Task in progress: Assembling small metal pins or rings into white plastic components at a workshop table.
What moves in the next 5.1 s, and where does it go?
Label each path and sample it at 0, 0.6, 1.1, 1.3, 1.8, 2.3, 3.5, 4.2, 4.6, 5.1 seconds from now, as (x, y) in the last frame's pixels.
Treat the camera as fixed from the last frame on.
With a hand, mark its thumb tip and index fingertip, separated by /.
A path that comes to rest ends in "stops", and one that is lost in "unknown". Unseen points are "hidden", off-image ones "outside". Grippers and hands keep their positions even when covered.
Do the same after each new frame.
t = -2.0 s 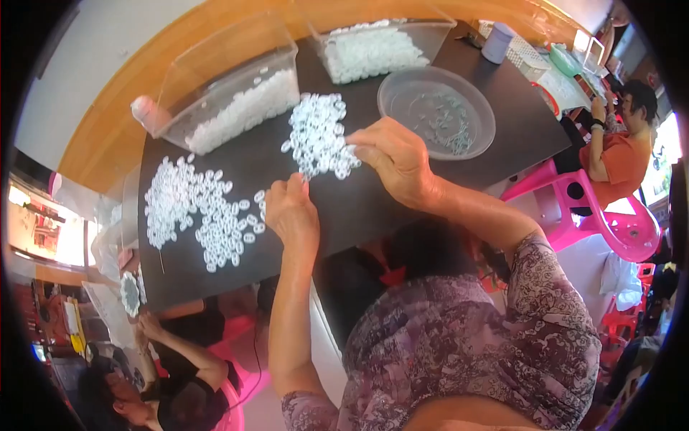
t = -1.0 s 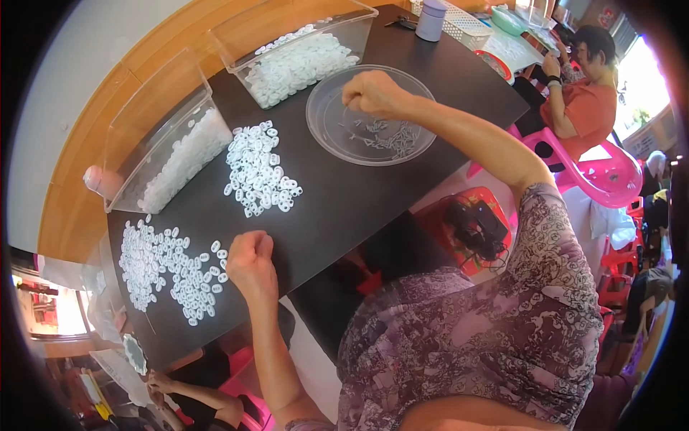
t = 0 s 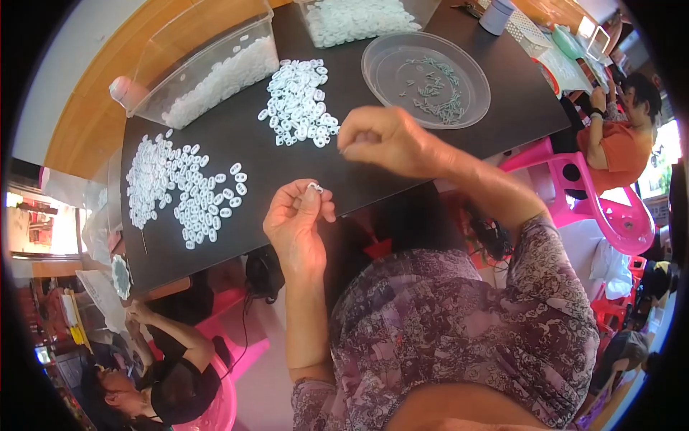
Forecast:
white oval plastic piece: (314, 187) (315, 203) (316, 209) (318, 210) (310, 212) (303, 210) (294, 201) (291, 198) (294, 199) (294, 204)
small metal pin: hidden (321, 202) (322, 207) (319, 207) (314, 208) (310, 208) (300, 196) (296, 192) (297, 192) (297, 198)
white two-hole plastic piece: (334, 129) (334, 129) (334, 129) (334, 129) (334, 129) (334, 129) (315, 148) (315, 144) (299, 182) (295, 190)
left hand: (312, 186)/(312, 184) (313, 203)/(313, 199) (317, 210)/(315, 205) (320, 213)/(318, 209) (312, 212)/(312, 209) (303, 210)/(305, 206) (292, 201)/(294, 197) (291, 198)/(290, 192) (294, 199)/(293, 193) (295, 204)/(294, 198)
right hand: (351, 150)/(352, 145) (329, 202)/(327, 193) (328, 207)/(327, 197) (326, 212)/(326, 202) (320, 209)/(316, 202) (314, 204)/(313, 198) (328, 148)/(327, 145) (321, 139)/(317, 139) (307, 174)/(303, 173) (303, 183)/(299, 181)

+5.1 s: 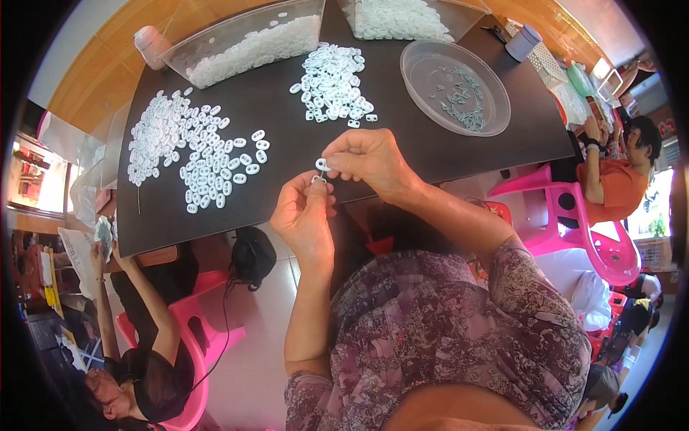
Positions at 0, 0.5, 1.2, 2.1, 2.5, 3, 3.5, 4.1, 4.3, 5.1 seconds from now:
white oval plastic piece: (318, 180) (317, 183) (317, 183) (322, 186) (322, 191) (321, 194) (325, 192) (365, 106) hidden hidden
white two-hole plastic piece: (322, 165) (321, 170) (319, 176) (322, 180) (322, 186) (322, 188) (327, 188) (367, 103) hidden hidden
left hand: (319, 179)/(318, 173) (317, 182)/(313, 169) (317, 182)/(311, 168) (316, 186)/(313, 171) (313, 193)/(312, 178) (309, 199)/(310, 183) (313, 199)/(318, 186) (309, 142)/(304, 127) (302, 123)/(300, 116) (300, 123)/(297, 118)
right hand: (331, 159)/(326, 157) (331, 166)/(326, 167) (331, 188)/(318, 173) (332, 190)/(322, 171) (331, 194)/(324, 175) (326, 200)/(325, 181) (331, 196)/(330, 179) (372, 110)/(368, 95) (394, 13)/outside (426, 63)/(425, 59)

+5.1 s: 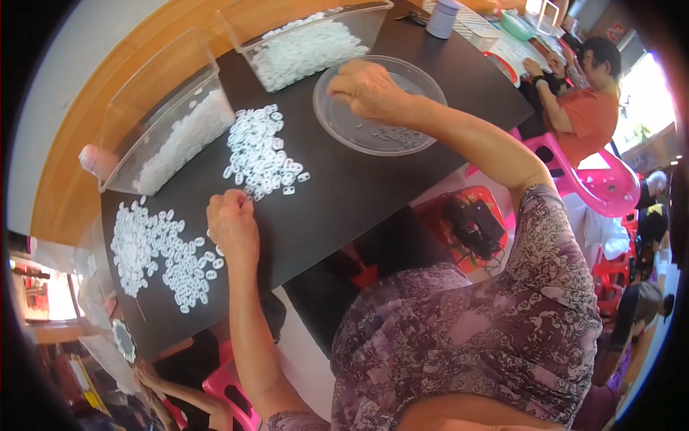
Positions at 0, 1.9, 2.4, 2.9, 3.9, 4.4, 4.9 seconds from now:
white oval plastic piece: hidden (279, 237) (279, 238) (288, 254) (279, 261) (281, 264) (273, 253)
small metal pin: hidden hidden hidden (293, 249) (282, 256) (280, 252) (278, 249)
white two-hole plastic piece: (304, 177) (304, 177) (304, 177) (304, 177) (304, 177) (304, 177) (300, 192)
left hand: (245, 202)/(240, 198) (284, 241)/(277, 238) (283, 240)/(278, 235) (286, 255)/(286, 250) (278, 263)/(279, 258) (281, 264)/(283, 261) (269, 253)/(272, 250)
right hand: (339, 94)/(336, 91) (361, 122)/(358, 122) (349, 143)/(344, 141) (299, 244)/(290, 233) (288, 254)/(284, 246) (288, 254)/(283, 248) (304, 156)/(304, 152)

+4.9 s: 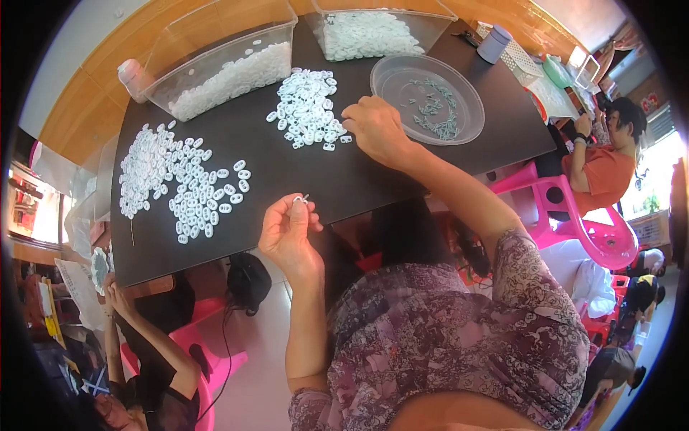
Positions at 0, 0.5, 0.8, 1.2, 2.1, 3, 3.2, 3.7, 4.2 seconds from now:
white two-hole plastic piece: (340, 150) (334, 164) (329, 173) (314, 193) (309, 191) (304, 201) stops
right hand: (349, 123)/(350, 120) (337, 139)/(334, 133) (327, 161)/(326, 174) (314, 185)/(311, 189) (317, 188)/(311, 187) (314, 198)/(307, 199) (315, 199)/(309, 200) (314, 205)/(304, 196) (322, 209)/(307, 192)

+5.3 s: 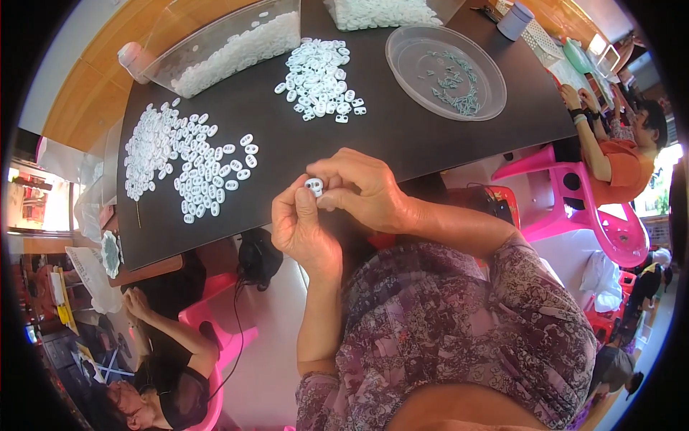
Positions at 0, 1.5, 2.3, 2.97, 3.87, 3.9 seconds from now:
white oval plastic piece: (315, 191) (324, 175) outside hidden hidden hidden
white two-hole plastic piece: (313, 185) (324, 171) outside hidden hidden hidden
left hand: (302, 191)/(306, 184) (302, 173)/(299, 161) (288, 117)/(290, 110) (284, 130)/(283, 128) (325, 152)/(318, 142) (324, 154)/(317, 143)
right hand: (324, 197)/(315, 180) (334, 173)/(328, 159) outside (417, 61)/(414, 61) (418, 83)/(416, 80) (413, 89)/(411, 86)

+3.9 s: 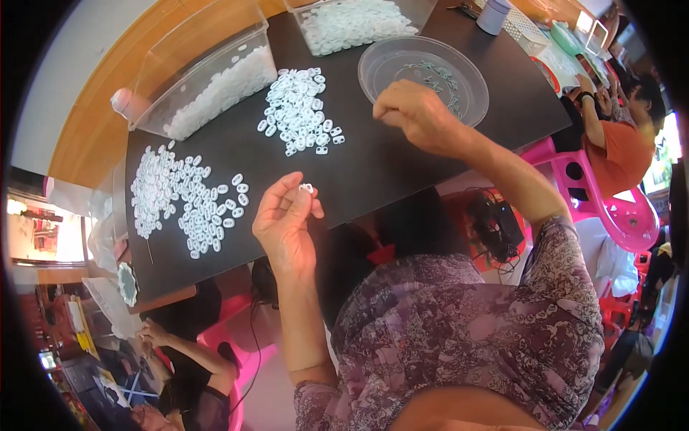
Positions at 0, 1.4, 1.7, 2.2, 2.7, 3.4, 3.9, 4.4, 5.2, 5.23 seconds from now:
white oval plastic piece: (307, 189) (306, 213) (307, 216) (311, 218) (303, 210) (299, 208) (296, 210) (298, 213) stops
white two-hole plastic piece: hidden hidden hidden hidden hidden hidden (299, 187) (297, 196) (298, 206) (298, 206)
left hand: (304, 189)/(297, 179) (308, 214)/(299, 201) (312, 216)/(300, 202) (315, 219)/(297, 201) (303, 210)/(289, 193) (299, 208)/(288, 193) (296, 208)/(293, 198) (296, 211)/(294, 204) stops
right hand: (387, 110)/(384, 108) (318, 207)/(313, 201) (317, 211)/(312, 205) (321, 213)/(314, 207) (317, 160)/(311, 154) (307, 140)/(303, 137) (302, 180)/(299, 176) (303, 192)/(299, 186) (306, 204)/(301, 200) (306, 204)/(301, 200)

